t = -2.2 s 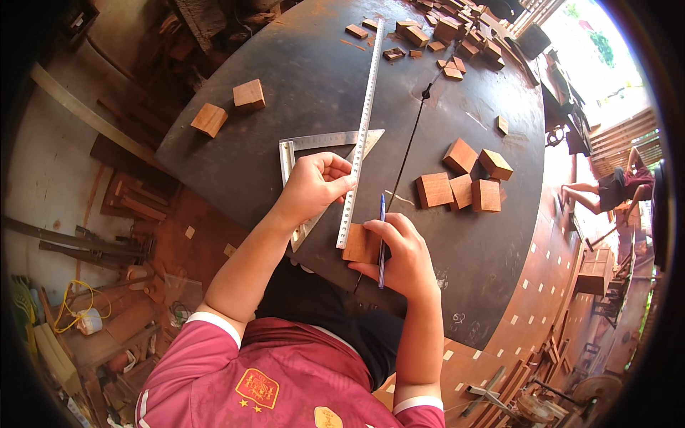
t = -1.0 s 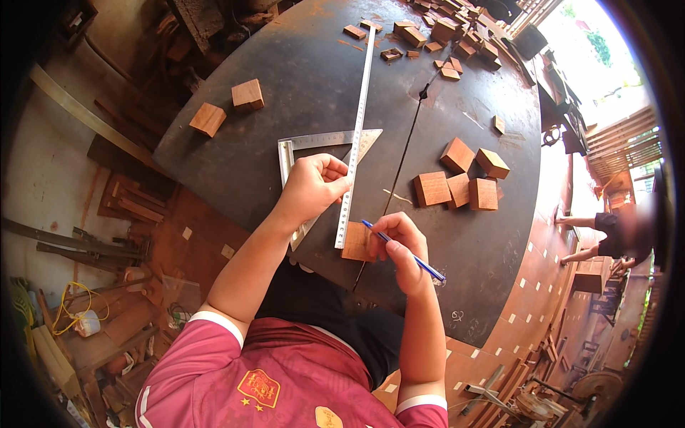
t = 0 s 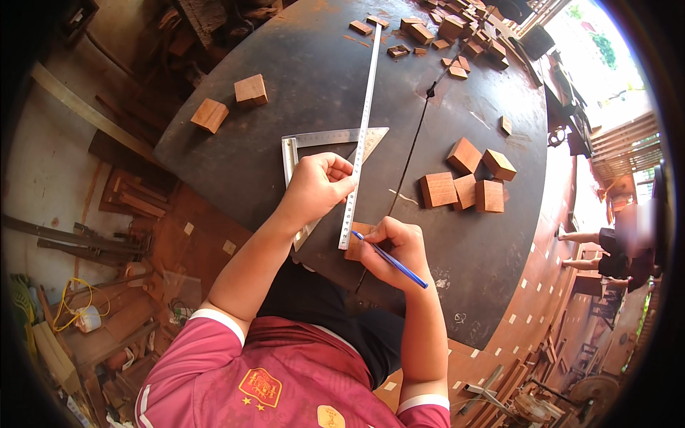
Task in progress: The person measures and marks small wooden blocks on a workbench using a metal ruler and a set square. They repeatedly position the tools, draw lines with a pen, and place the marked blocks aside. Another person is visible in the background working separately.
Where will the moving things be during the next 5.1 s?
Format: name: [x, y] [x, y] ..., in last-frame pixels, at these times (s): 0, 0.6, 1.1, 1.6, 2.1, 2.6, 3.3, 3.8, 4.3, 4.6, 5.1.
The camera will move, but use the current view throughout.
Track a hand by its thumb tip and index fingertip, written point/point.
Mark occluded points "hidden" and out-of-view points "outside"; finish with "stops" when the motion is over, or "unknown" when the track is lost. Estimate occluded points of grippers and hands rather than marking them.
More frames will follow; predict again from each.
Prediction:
long metal ruler: [363, 132] [365, 133] [365, 130] [377, 118] [256, 88] [283, 73] [313, 66] [268, 87] stops
triangular metal set square: [315, 155] [315, 155] [315, 155] [315, 155] [315, 155] [315, 155] [315, 155] [307, 151] [326, 172] [273, 171] [363, 205]
blue ballpoint pen: [390, 259] [391, 259] [405, 253] [393, 230] [372, 236] [393, 226] [368, 206] [366, 201] [374, 204] [391, 218] [428, 229]
small square wooden block: [363, 242] [363, 242] [363, 242] [366, 241] [360, 234] [378, 226] [361, 210] [363, 207] [370, 213] [381, 222] [377, 221]
left hand: [356, 178]/[353, 175] [356, 178]/[352, 175] [354, 177]/[351, 173] [319, 157]/[320, 148] [220, 143]/[222, 138] [240, 138]/[235, 122] [276, 107]/[258, 107] [282, 112]/[255, 111] [287, 108]/[276, 123] [239, 104]/[251, 111] [327, 161]/[326, 184]
right hand: [363, 243]/[375, 243] [363, 244]/[376, 243] [376, 233]/[386, 236] [358, 245]/[384, 204] [353, 251]/[369, 215] [355, 245]/[393, 200] [349, 230]/[370, 192] [347, 224]/[369, 187] [352, 228]/[375, 191] [366, 234]/[390, 195] [414, 211]/[417, 206]

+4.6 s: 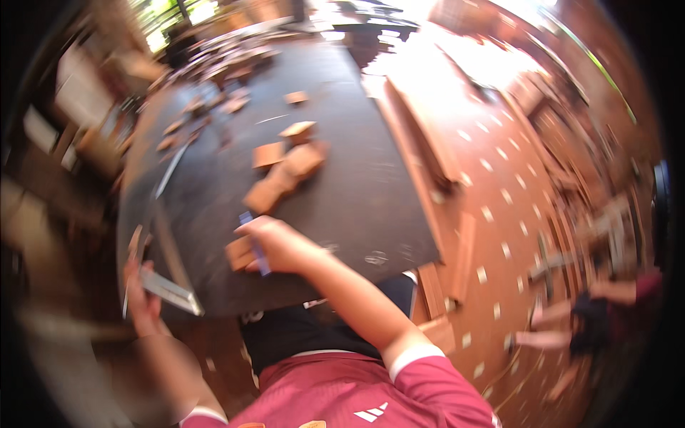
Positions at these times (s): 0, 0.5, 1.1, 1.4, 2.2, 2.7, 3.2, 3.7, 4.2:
triangular metal set square: [156, 278] [211, 256] [220, 257] stops
blue ballpoint pen: [255, 244] [275, 228] [278, 223] [278, 224] [277, 227] [264, 243] [264, 246] [278, 231] [275, 238]
small square wooden block: [242, 254] [237, 255] [237, 255] [237, 255] [237, 255] [235, 255] [231, 255] stops
left hand: [133, 258]/[144, 257] [188, 249]/[205, 261] [195, 256]/[207, 261] stops
right hand: [251, 267]/[237, 233] [253, 228]/[257, 222] [255, 235]/[255, 232] [256, 233]/[255, 231] [255, 236]/[254, 234] [256, 259]/[240, 233] [254, 262]/[241, 235] [254, 220]/[250, 224] [253, 239]/[252, 238]

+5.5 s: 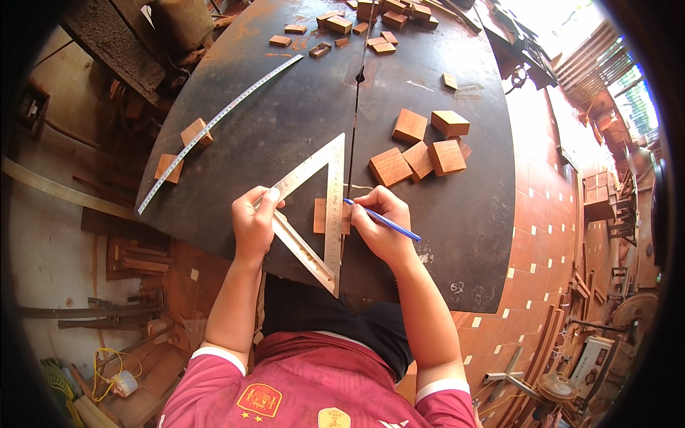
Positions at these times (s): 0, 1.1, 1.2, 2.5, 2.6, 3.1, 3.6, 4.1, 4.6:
triangular metal set square: [314, 212] [314, 215] [314, 215] [314, 210] [314, 210] [307, 211] [240, 203] [255, 201] [255, 204]
blue ballpoint pen: [382, 219] [382, 226] [383, 227] [389, 228] [389, 228] [403, 223] [370, 217] [411, 211] [393, 219]
small square wooden block: [332, 216] [332, 216] [332, 216] [332, 216] [332, 216] [332, 216] [332, 218] [360, 197] [343, 224]
left hand: [273, 190]/[281, 204] [274, 195]/[281, 208] [274, 195]/[281, 207] [273, 191]/[281, 205] [273, 191]/[281, 205] [265, 189]/[272, 203] [202, 189]/[212, 199] [230, 185]/[215, 173] [358, 258]/[324, 193]
right hand: [353, 206]/[357, 206] [353, 212]/[359, 215] [353, 214]/[360, 217] [357, 225]/[363, 228] [356, 225]/[362, 228] [367, 221]/[372, 223] [343, 224]/[354, 192] [379, 199]/[373, 187] [365, 233]/[358, 201]

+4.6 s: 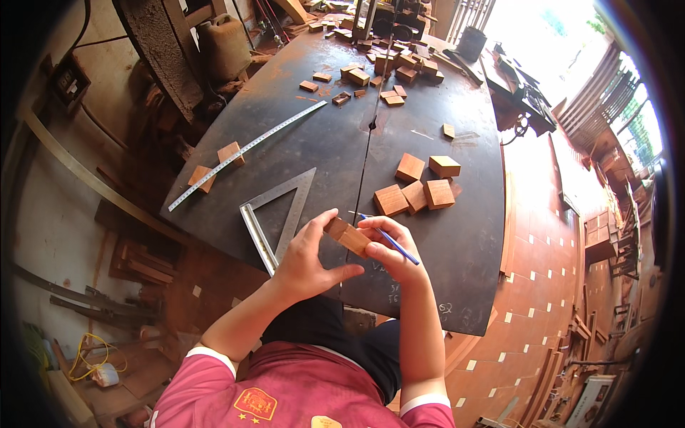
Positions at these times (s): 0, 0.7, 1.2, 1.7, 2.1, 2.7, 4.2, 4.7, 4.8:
long metal ruler: [241, 152] [241, 152] [241, 152] [253, 146] [246, 151] [255, 161] [329, 161] [323, 161] [319, 161]
blue ballpoint pen: [390, 239] [399, 235] [359, 246] [366, 243] [355, 247] [355, 244] [362, 247] stops
small square wooden block: [348, 236] [329, 241] [328, 241] [330, 237] [332, 235] [331, 231] [335, 239] [332, 246] [331, 247]
left hand: [358, 268]/[335, 212] [319, 250]/[325, 220] [259, 218]/[237, 199] [203, 179]/[200, 170] [182, 197]/[177, 192] [203, 227]/[200, 222] [310, 230]/[308, 234] [317, 227]/[316, 230] [316, 226]/[315, 229]
right hand: [365, 247]/[362, 224] [365, 232]/[371, 215] [338, 259]/[345, 228] [338, 254]/[354, 223] [328, 255]/[349, 225] [340, 250]/[349, 223] [349, 258]/[349, 229] [349, 262]/[346, 235] [350, 263]/[347, 236]

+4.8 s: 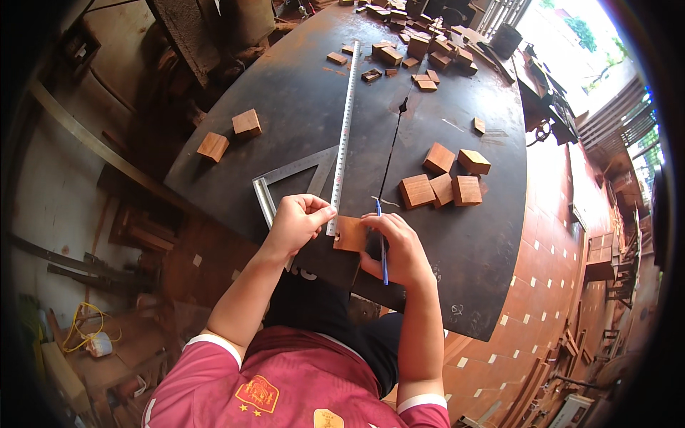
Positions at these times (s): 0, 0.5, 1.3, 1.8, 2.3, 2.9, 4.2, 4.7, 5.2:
long metal ruler: [345, 139] [343, 140] [344, 141] [345, 142] [350, 143] [351, 149] stops
right hand: [367, 253]/[368, 223] [364, 258]/[366, 227] [347, 259]/[356, 222] [348, 258]/[357, 224] [354, 246]/[363, 218] [353, 247]/[363, 219] [354, 235]/[362, 237] stops

